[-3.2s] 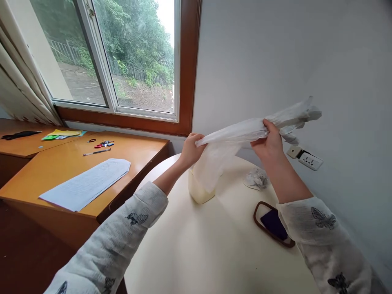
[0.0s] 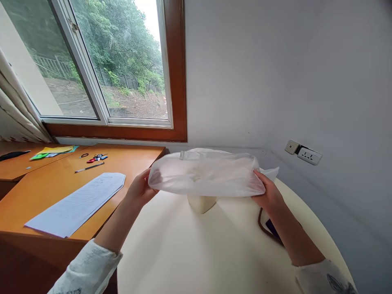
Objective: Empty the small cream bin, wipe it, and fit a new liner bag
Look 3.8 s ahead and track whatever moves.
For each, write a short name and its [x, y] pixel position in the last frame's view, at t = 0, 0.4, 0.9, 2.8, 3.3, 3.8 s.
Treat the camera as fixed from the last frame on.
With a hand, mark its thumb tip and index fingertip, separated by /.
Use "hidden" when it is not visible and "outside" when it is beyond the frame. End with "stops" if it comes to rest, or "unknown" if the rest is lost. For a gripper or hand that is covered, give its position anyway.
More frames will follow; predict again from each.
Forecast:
white plastic liner bag: [205, 174] [208, 198] [205, 197] [205, 198] [206, 204] [212, 215]
small cream bin: [202, 202] [202, 202] [202, 202] [204, 185] [206, 191] [211, 207]
left hand: [156, 169]/[157, 166] [166, 213]/[169, 195] [178, 196]/[177, 182] [193, 191]/[187, 170] [204, 210]/[195, 181] [196, 239]/[199, 212]
right hand: [253, 171]/[251, 168] [251, 193]/[247, 192] [232, 206]/[235, 183] [219, 186]/[222, 171] [208, 208]/[212, 188] [229, 219]/[221, 195]

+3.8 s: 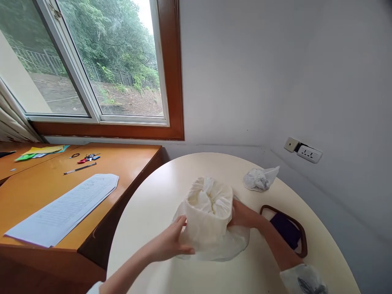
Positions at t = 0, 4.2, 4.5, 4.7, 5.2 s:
white plastic liner bag: [209, 220] [225, 248] [225, 248] [228, 250] [225, 242]
small cream bin: [208, 215] [225, 239] [224, 239] [227, 241] [225, 233]
left hand: [192, 249]/[195, 217] [224, 262]/[217, 262] [225, 262]/[217, 261] [223, 262]/[222, 251] [217, 260]/[204, 245]

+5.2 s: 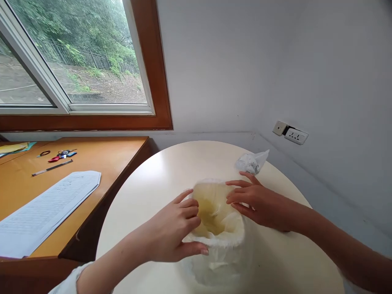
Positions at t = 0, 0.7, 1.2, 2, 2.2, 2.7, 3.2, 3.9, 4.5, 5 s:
white plastic liner bag: [218, 230] [217, 222] [215, 221] [214, 217] [213, 216] [208, 203] [210, 199] stops
small cream bin: [217, 224] [218, 223] [216, 221] [215, 221] [214, 221] [209, 196] [210, 191] stops
brown bin rim ring: [269, 204] [269, 204] [269, 204] [269, 204] [269, 204] [269, 204] [269, 204] [271, 208] [287, 196] [290, 194]
left hand: [210, 253]/[195, 239] [210, 256]/[194, 245] [203, 259]/[201, 237] [196, 252]/[185, 187] [194, 254]/[183, 189] [202, 212]/[195, 169] [194, 199]/[186, 164] [167, 205]/[160, 212] [148, 199]/[142, 203] [158, 201]/[154, 204]
right hand: [236, 206]/[231, 213] [244, 247]/[235, 231] [242, 244]/[232, 222] unknown

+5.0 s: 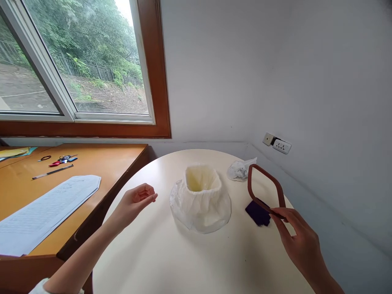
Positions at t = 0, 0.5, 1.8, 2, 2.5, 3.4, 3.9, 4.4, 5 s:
brown bin rim ring: [266, 192] [237, 174] [200, 170] [202, 172] [204, 174] [202, 176] [202, 177] stops
left hand: [158, 195]/[154, 199] [171, 182]/[168, 184] [187, 172]/[189, 161] [189, 177]/[192, 169] [193, 184]/[195, 180] [195, 189]/[194, 195] [195, 186]/[192, 168] [196, 189]/[193, 173] [196, 190]/[193, 175]
right hand: [274, 218]/[271, 212] [251, 199]/[246, 194] [219, 168]/[212, 164] [218, 167]/[212, 164] [217, 172]/[209, 163] [220, 174]/[210, 164] [215, 169]/[210, 163] [216, 171]/[209, 164] [217, 174]/[211, 166]

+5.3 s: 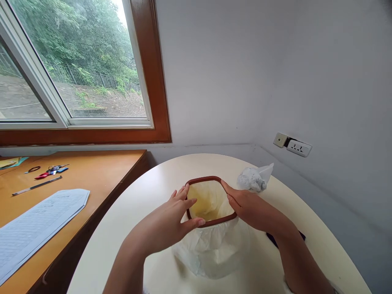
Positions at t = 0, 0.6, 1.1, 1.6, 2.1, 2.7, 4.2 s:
brown bin rim ring: [211, 201] [210, 201] [210, 203] [210, 201] [210, 201] [210, 194] [207, 181]
left hand: [203, 220]/[199, 203] [212, 239]/[218, 217] [211, 231]/[222, 228] [213, 225]/[216, 236] [210, 222]/[212, 238] [203, 212]/[206, 224] [171, 169]/[173, 157]
right hand: [230, 195]/[223, 180] [224, 215]/[215, 187] [232, 226]/[213, 220] [233, 223]/[218, 230] [226, 233]/[218, 226] [225, 212]/[220, 207] [226, 205]/[219, 206]

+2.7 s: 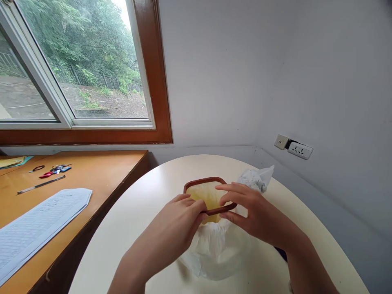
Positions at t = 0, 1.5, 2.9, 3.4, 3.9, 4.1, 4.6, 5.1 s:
brown bin rim ring: [210, 195] [207, 182] [210, 203] [208, 203] stops
left hand: [203, 213]/[205, 225] [173, 170]/[174, 158] [205, 229]/[199, 184] [205, 228]/[202, 184] [203, 226]/[199, 186] [204, 227]/[201, 186] [206, 228]/[200, 189] [207, 229]/[199, 190]
right hand: [224, 213]/[220, 209] [226, 207]/[219, 208] [228, 206]/[219, 191] [226, 207]/[215, 196] [228, 206]/[216, 195] [228, 206]/[217, 195] [228, 207]/[217, 197] [228, 208]/[218, 208]

